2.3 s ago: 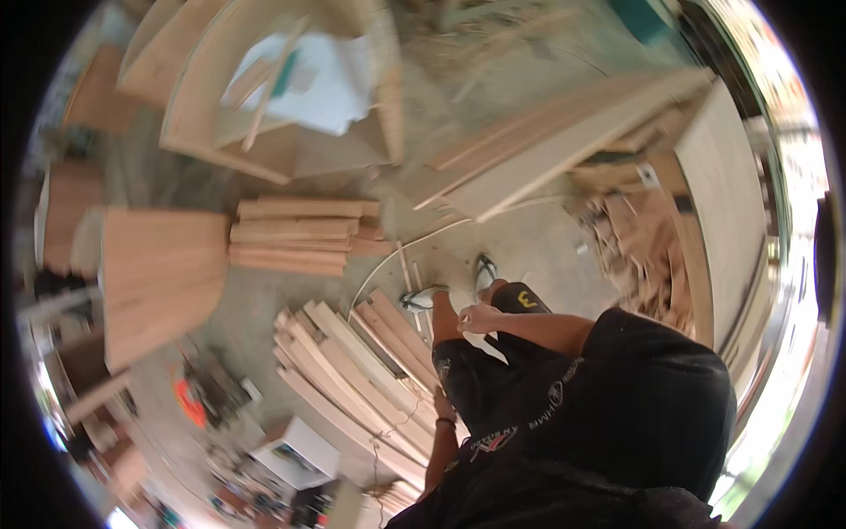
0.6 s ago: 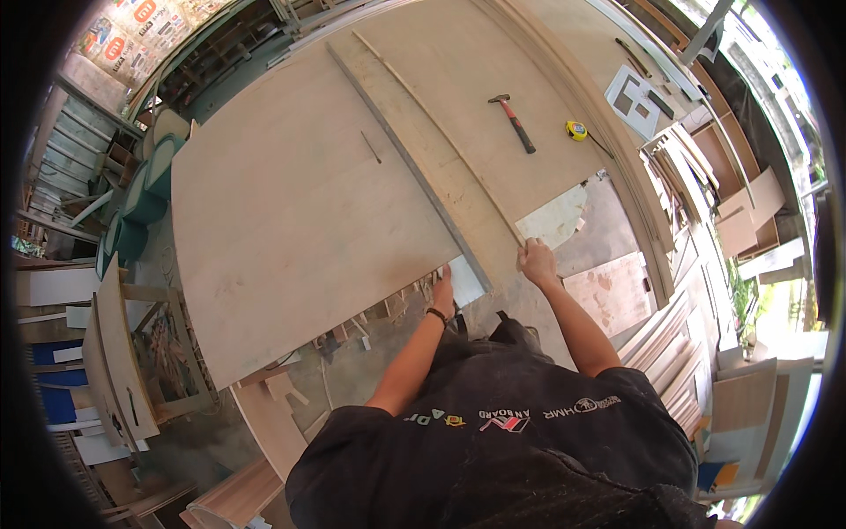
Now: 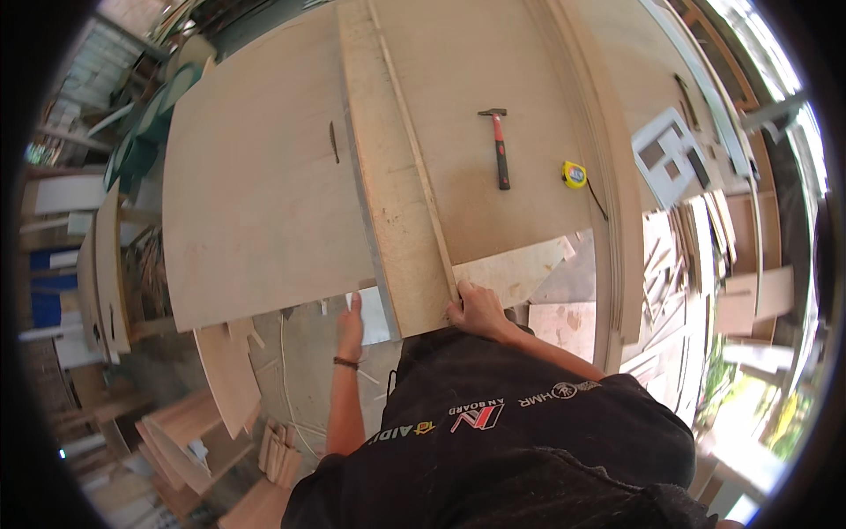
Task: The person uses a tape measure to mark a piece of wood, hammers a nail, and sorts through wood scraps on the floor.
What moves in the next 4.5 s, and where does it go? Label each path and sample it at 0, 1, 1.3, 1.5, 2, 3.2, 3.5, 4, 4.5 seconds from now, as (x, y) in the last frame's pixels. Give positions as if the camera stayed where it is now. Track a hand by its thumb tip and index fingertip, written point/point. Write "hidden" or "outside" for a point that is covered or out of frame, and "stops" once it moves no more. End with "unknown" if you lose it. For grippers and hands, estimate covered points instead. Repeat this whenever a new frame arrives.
hammer with red and black handle: (500, 147) (511, 135) (528, 190) (522, 218) (516, 216) (434, 31) (437, 26) (503, 125) (504, 149)
long T-shaped wooden saw fence: (398, 179) (471, 173) (475, 183) (474, 184) (470, 172) (453, 143) (450, 144) (421, 140) (410, 183)
left hand: (357, 293)/(366, 304) (564, 264)/(546, 257) (564, 263)/(549, 258) (561, 263)/(547, 263) (562, 263)/(547, 261) (573, 278)/(559, 280) (569, 280)/(556, 283) (503, 302)/(492, 305) (383, 329)/(385, 330)
right hand: (450, 303)/(463, 298) (523, 162)/(528, 142) (548, 214)/(549, 211) (546, 235)/(550, 234) (544, 232)/(555, 232) (445, 46)/(448, 37) (452, 44)/(455, 34) (515, 161)/(517, 134) (443, 249)/(455, 246)

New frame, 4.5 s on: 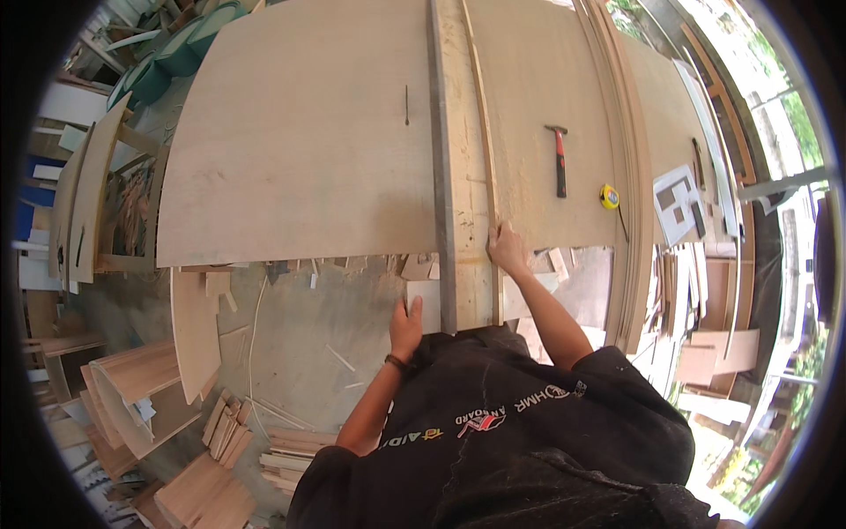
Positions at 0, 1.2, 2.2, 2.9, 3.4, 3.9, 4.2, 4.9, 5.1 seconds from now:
yellow tape measure: (609, 197) (604, 196) (506, 233) (323, 191) (340, 138) (333, 132) (328, 134) stops
long T-shaped wooden saw fence: (468, 165) (501, 168) (512, 143) (512, 143) (513, 147) (503, 152) (493, 158) (485, 165) (486, 166)
left hand: (422, 300)/(416, 303) (471, 270)/(453, 280) (508, 241)/(508, 223) (339, 176)/(332, 190) (353, 129)/(340, 142) (346, 127)/(333, 139) (340, 129)/(327, 140) stops
right hand: (492, 232)/(500, 232) (600, 207)/(607, 189) (502, 251)/(506, 230) (476, 136)/(480, 133) (546, 220)/(551, 215) (530, 220)/(535, 214) (519, 221)/(524, 214) (510, 221)/(515, 211) (510, 221)/(515, 213)

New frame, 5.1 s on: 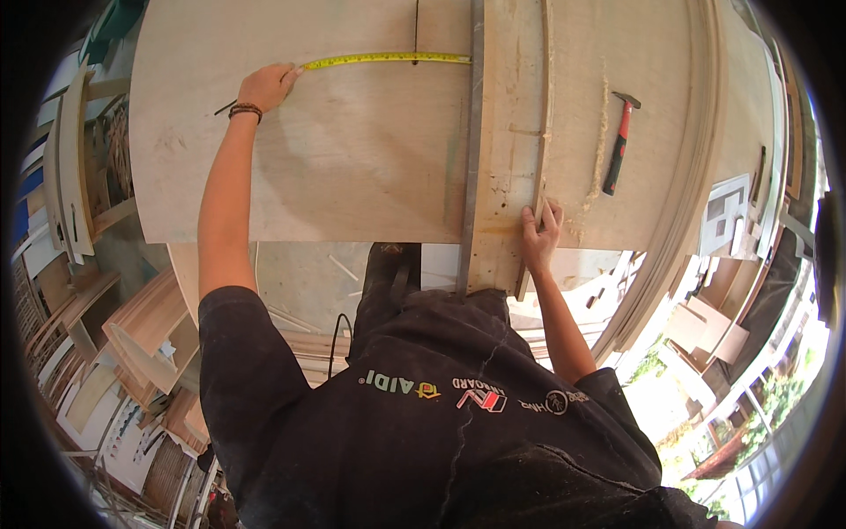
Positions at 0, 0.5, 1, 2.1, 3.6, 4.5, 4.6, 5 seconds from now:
hammer with red and black handle: (620, 142) (620, 142) (620, 142) (620, 142) (620, 142) (620, 142) (621, 134) (603, 178)
yellow tape measure: (280, 83) (281, 85) (282, 84) (286, 83) (284, 80) (274, 177) (281, 217) (371, 305)
long T-shaped wooden saw fence: (513, 116) (518, 123) (519, 126) (528, 124) (518, 112) (493, 98) stops
left hand: (300, 69)/(287, 83) (300, 70)/(290, 76) (301, 70)/(291, 77) (304, 70)/(292, 77) (300, 68)/(287, 77) (282, 157)/(272, 164) (290, 191)/(284, 198) (379, 277)/(378, 277)
right hand: (528, 210)/(537, 196) (531, 220)/(541, 197) (532, 213)/(541, 196) (587, 195)/(581, 217) (527, 174)/(549, 173) (596, 163)/(618, 159) (605, 158)/(623, 152) (584, 200)/(585, 197)

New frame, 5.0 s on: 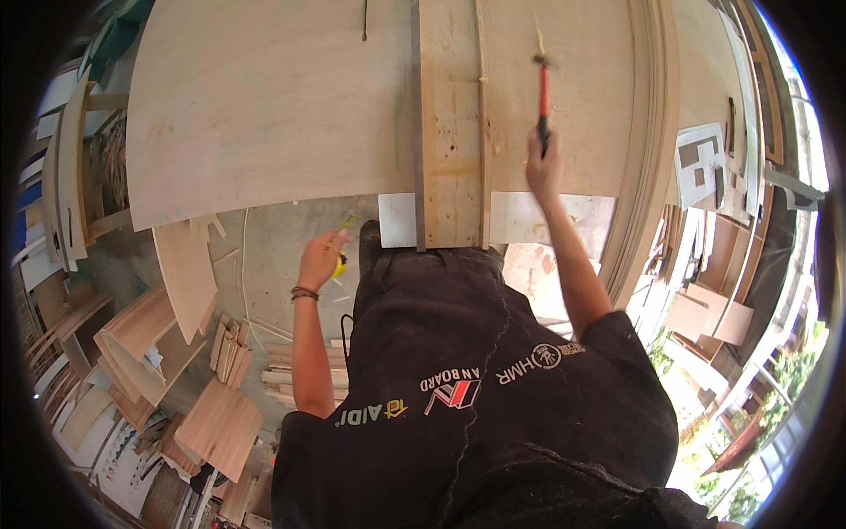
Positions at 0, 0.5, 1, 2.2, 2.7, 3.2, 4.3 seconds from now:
hammer with red and black handle: (543, 103) (484, 164) (465, 157) outside outside (518, 12) (549, 94)
yellow tape measure: (337, 264) (381, 224) (391, 201) hidden hidden hidden (569, 138)
left hand: (344, 233)/(345, 239) (401, 216)/(392, 205) (405, 181)/(400, 172) (453, 117)/(445, 62) (451, 115)/(444, 60) (449, 114)/(439, 59) (373, 232)/(378, 228)
right hand: (535, 134)/(538, 135) (483, 195)/(491, 190) (477, 194)/(488, 198) outside outside (514, 42)/(529, 24) (572, 138)/(576, 136)

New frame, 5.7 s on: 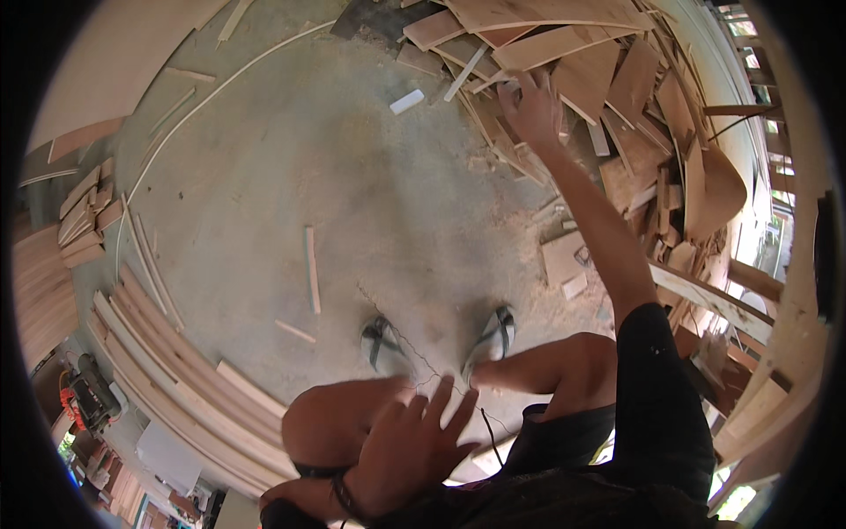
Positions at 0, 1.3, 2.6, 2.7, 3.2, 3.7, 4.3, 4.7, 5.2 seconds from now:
pale flat wood scrap: hidden (537, 198) (537, 198) (537, 198) (566, 178) (567, 189) (545, 169) hidden hidden
left hand: (478, 439)/(478, 388) (426, 436)/(426, 399) (429, 451)/(436, 411) (430, 453)/(439, 416) (424, 468)/(441, 435) (424, 469)/(436, 441) (428, 459)/(424, 416) (406, 425)/(411, 381) (384, 408)/(380, 361)
right hand: (506, 95)/(513, 78) (618, 86)/(626, 75) (535, 174)/(528, 144) (543, 174)/(536, 142) (595, 167)/(601, 151) (582, 168)/(590, 146) (549, 181)/(548, 156) (561, 171)/(575, 156) (607, 198)/(627, 187)

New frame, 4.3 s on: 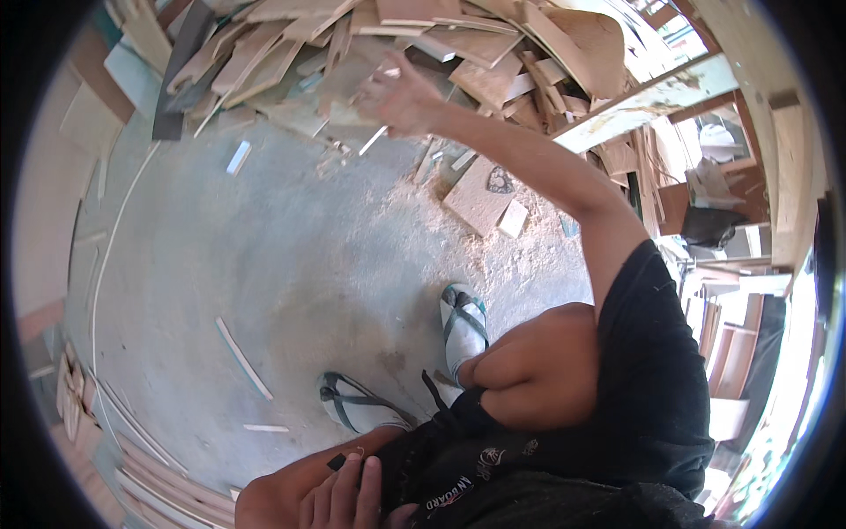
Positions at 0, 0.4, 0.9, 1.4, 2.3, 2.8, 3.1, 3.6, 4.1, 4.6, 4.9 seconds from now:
narrow tan wood offcut: hidden hidden hidden hidden (498, 11) outside (423, 27) hidden hidden hidden hidden
left hand: (409, 510)/(362, 455) (363, 476)/(322, 417) (312, 463)/(276, 406) (301, 437)/(283, 399) (330, 410)/(319, 367) (328, 416)/(321, 372) (353, 430)/(347, 386) (408, 456)/(449, 431) (409, 380)/(404, 340) (367, 255)/(348, 254) (386, 258)/(363, 261)
right hand: (393, 133)/(375, 112) (395, 114)/(400, 92) (475, 113)/(486, 90) (489, 96)/(508, 95) (531, 2)/(523, 7) outside (417, 25)/(426, 42) (514, 221)/(510, 202) (590, 261)/(594, 257) (636, 230)/(627, 244) (635, 221)/(628, 229)

